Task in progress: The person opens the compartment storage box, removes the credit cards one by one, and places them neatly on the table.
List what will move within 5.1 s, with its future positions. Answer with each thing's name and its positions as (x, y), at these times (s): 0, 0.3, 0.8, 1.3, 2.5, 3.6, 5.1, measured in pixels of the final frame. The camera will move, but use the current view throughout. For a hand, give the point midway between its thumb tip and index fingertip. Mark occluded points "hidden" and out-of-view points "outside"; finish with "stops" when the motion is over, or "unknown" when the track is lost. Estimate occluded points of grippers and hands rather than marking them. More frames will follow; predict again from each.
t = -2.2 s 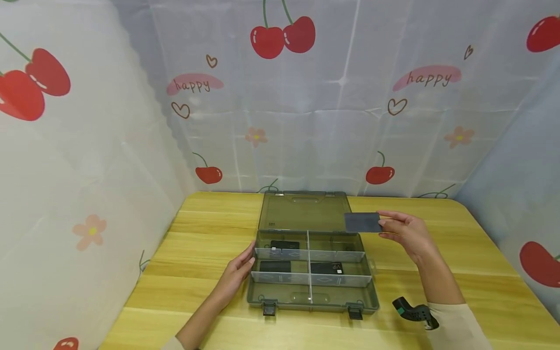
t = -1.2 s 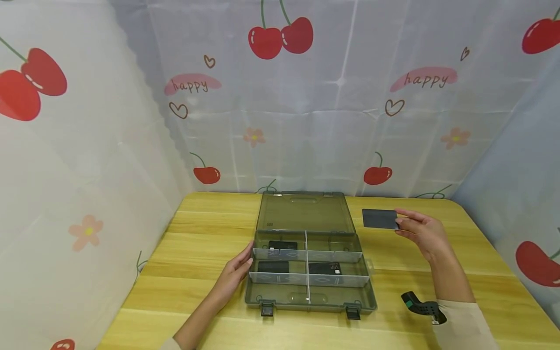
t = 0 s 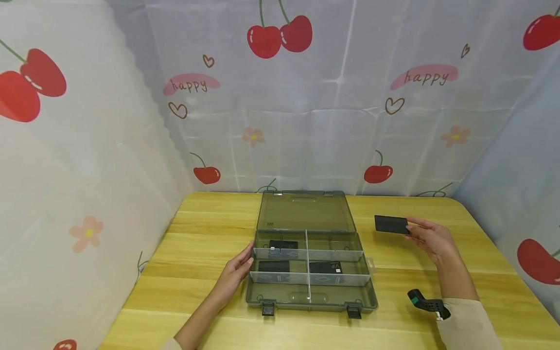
black credit card: (392, 225) (393, 228) (394, 233) (395, 236) stops
right hand: (407, 222) (408, 225) (408, 229) (408, 232) (416, 231) (420, 226) (388, 212)

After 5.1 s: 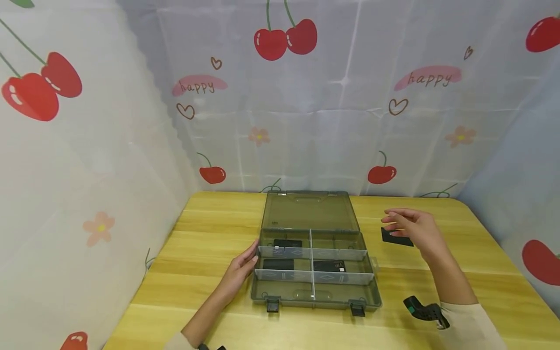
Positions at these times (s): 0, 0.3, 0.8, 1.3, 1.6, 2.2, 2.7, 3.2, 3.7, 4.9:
right hand: (391, 211) (385, 216) (382, 225) (367, 242) (361, 247) (353, 255) (350, 255) (347, 254) stops

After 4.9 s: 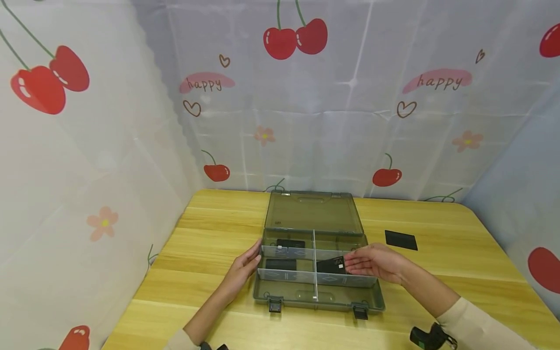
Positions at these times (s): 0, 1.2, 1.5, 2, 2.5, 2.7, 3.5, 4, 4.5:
black credit card with chip: (332, 266) (331, 266) (331, 265) (332, 265) (335, 263) (336, 263) (343, 261) (347, 260) (354, 260)
right hand: (349, 256) (345, 259) (344, 260) (346, 260) (350, 257) (352, 256) (361, 253) (366, 253) (373, 253)

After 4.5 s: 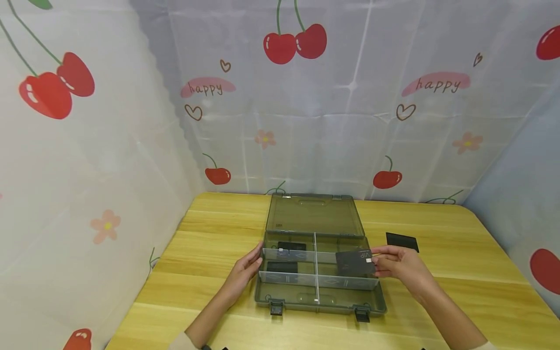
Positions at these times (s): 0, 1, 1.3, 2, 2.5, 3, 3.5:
black credit card with chip: (355, 262) (375, 258) (381, 257) (395, 252) (403, 252) (412, 250) (420, 246)
right hand: (374, 255) (392, 251) (396, 249) (412, 249) (420, 249) (429, 248) (439, 246)

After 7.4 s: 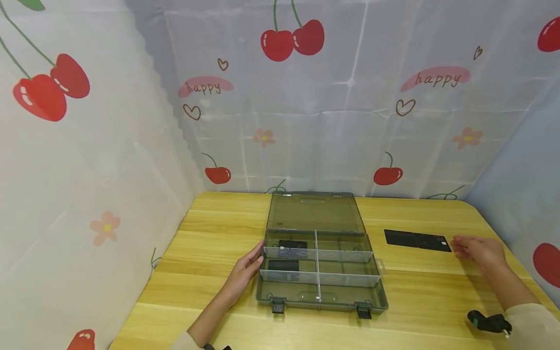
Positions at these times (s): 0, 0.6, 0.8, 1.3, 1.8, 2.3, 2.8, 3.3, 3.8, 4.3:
right hand: (457, 238) (434, 225) (425, 224) (404, 225) (385, 228) (368, 233) (353, 238) (336, 239) (322, 246) (312, 250)

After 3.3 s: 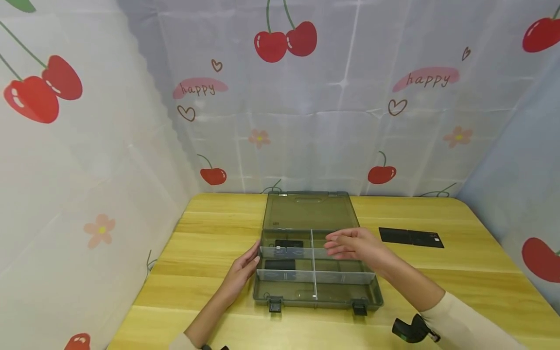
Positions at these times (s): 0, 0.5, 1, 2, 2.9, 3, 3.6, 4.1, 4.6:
right hand: (332, 238) (317, 245) (307, 249) (301, 248) (297, 249) (297, 249) (294, 251) stops

